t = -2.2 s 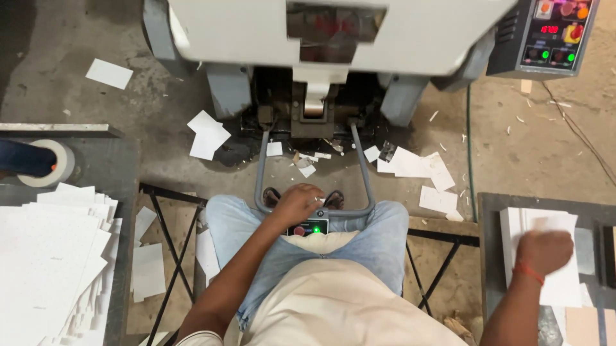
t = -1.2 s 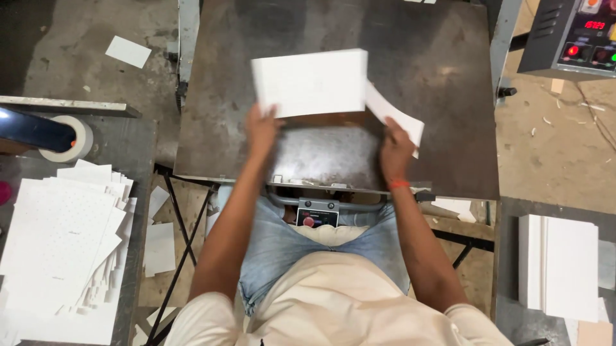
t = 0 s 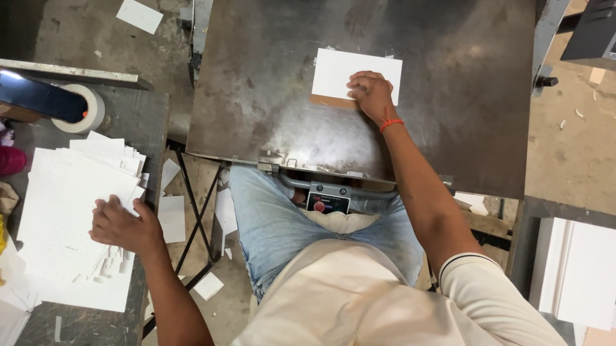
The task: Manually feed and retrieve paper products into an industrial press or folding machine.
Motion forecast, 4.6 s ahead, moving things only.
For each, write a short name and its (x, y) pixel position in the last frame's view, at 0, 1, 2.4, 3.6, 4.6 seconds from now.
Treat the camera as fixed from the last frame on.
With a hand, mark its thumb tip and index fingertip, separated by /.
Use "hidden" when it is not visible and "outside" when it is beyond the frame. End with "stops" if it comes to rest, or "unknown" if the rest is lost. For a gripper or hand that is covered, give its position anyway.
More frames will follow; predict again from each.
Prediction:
white paper sheet: (356, 77) (373, 26) hidden (199, 110) (79, 224)
white paper sheet: (590, 275) (590, 275) (607, 280) (382, 103) (366, 81)
left hand: (133, 206)/(116, 201) (147, 203)/(120, 204) (317, 180)/(320, 174) (178, 155)/(150, 143) (230, 196)/(228, 187)
right hand: (350, 92)/(347, 87) (577, 211)/(609, 205) (578, 260)/(586, 267) (385, 130)/(380, 119) (375, 104)/(372, 102)

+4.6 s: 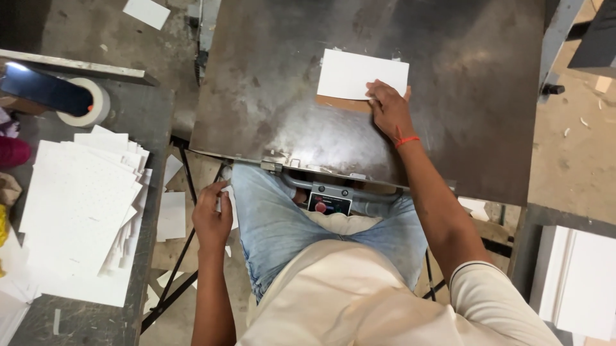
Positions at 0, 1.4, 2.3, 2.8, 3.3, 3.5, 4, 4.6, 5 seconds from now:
white paper sheet: (362, 77) hidden hidden (366, 6) (361, 77) (347, 72) (69, 216) stops
white paper sheet: (589, 281) (589, 281) (592, 263) (591, 273) (504, 134) (421, 106) (356, 79) (354, 75) (355, 71)
left hand: (225, 192)/(224, 184) (239, 157)/(241, 150) (132, 206)/(114, 204) (336, 135)/(338, 134) (322, 74)/(321, 84) (306, 87)/(306, 91) (87, 263)/(75, 257) (141, 213)/(117, 211) (137, 216)/(120, 214)
right hand: (372, 100)/(368, 98) (573, 216)/(614, 223) (567, 257)/(573, 259) (561, 277)/(571, 282) (497, 165)/(495, 153) (412, 126)/(413, 116) (356, 102)/(348, 93) (351, 92)/(349, 92) (345, 88)/(349, 87)

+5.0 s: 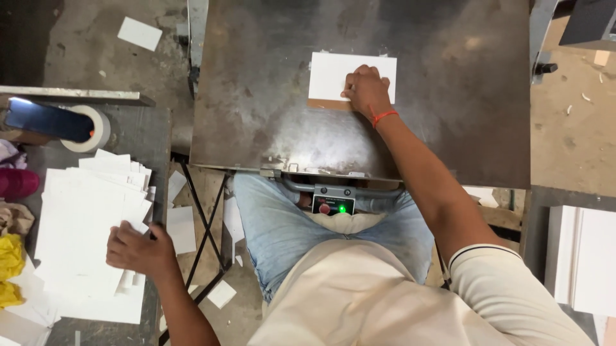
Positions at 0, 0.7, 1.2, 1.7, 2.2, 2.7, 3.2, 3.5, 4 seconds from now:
white paper sheet: (352, 78) (362, 7) hidden hidden hidden (364, 75) (231, 114) (84, 239) (84, 239)
white paper sheet: (596, 261) (596, 261) (596, 261) outside outside (591, 156) (390, 104) (355, 87) (353, 81)
left hand: (147, 233)/(131, 231) (149, 234)/(133, 234) (149, 239)/(132, 239) (293, 188)/(292, 190) (349, 175)/(344, 176) (321, 63)/(323, 70) (207, 153)/(201, 150) (74, 273)/(50, 270) (146, 221)/(115, 220)
right hand: (344, 95)/(348, 94) (615, 204)/outside (574, 235)/(600, 244) (588, 259)/(595, 266) (600, 279)/(607, 281) (559, 178)/(561, 165) (399, 128)/(388, 116) (368, 111)/(354, 99) (361, 106)/(352, 96)

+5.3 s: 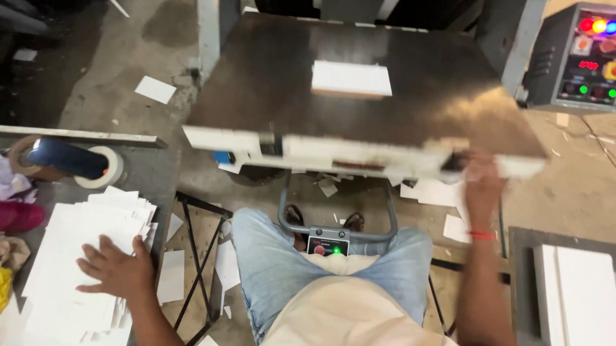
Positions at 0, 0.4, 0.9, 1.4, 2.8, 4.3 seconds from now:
white paper sheet: (587, 296) (587, 296) (593, 286) (595, 281) (343, 124) (342, 113)
left hand: (138, 238)/(102, 239) (136, 235)/(106, 240) (312, 220)/(312, 211) (319, 179)/(321, 177) (93, 297)/(72, 294) (137, 253)/(122, 253)
right hand: (470, 163)/(464, 159) (548, 262)/(589, 270) (571, 264)/(590, 264) (568, 284)/(582, 289) (344, 142)/(339, 132) (530, 185)/(537, 178)

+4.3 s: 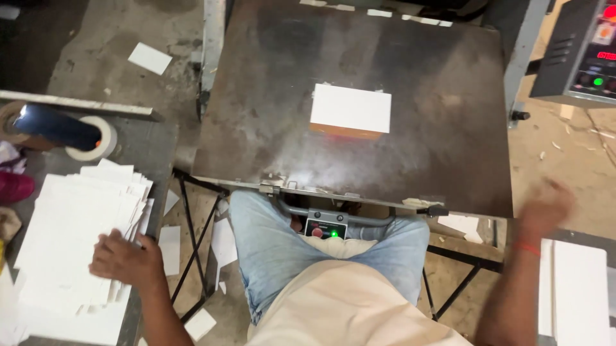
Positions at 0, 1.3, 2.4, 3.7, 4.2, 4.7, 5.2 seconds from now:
white paper sheet: (350, 108) hidden (354, 112) (69, 247) stops
white paper sheet: (581, 293) (583, 294) (500, 160) (350, 111) (355, 113) (359, 101) hidden
left hand: (136, 241)/(120, 240) (342, 223)/(334, 222) (320, 111)/(317, 118) (82, 297)/(58, 303) (271, 215)/(275, 208) (275, 200)/(278, 194) (132, 247)/(122, 245)
right hand: (538, 193)/(546, 186) (560, 277)/(572, 280) (504, 197)/(501, 184) (344, 128)/(342, 118) (343, 134)/(345, 121) (559, 257)/(567, 254) (558, 270)/(578, 276)

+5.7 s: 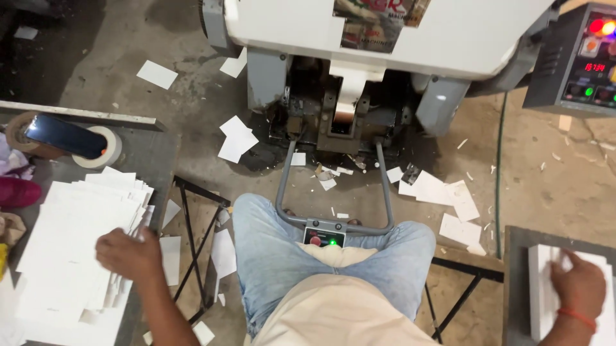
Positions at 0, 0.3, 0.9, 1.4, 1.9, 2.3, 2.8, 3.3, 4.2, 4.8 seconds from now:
white paper sheet: (580, 293) (581, 295) (579, 298) (566, 257) (380, 139) (357, 118) (354, 114) (353, 112) (355, 121) (355, 121)
left hand: (144, 231)/(126, 240) (280, 205)/(274, 195) (337, 214)/(341, 208) (327, 187)/(331, 191) (317, 213)/(309, 199) (327, 244)/(328, 233) (291, 107)/(290, 103) (296, 112)/(295, 108) (301, 117)/(299, 114) (302, 120)/(300, 121)
right hand: (558, 260)/(569, 254) (557, 255)/(566, 249) (569, 262)/(585, 268) (559, 293)/(555, 282) (381, 160)/(377, 149) (357, 141)/(351, 130) (357, 137)/(348, 129) (352, 136)/(346, 127) outside outside

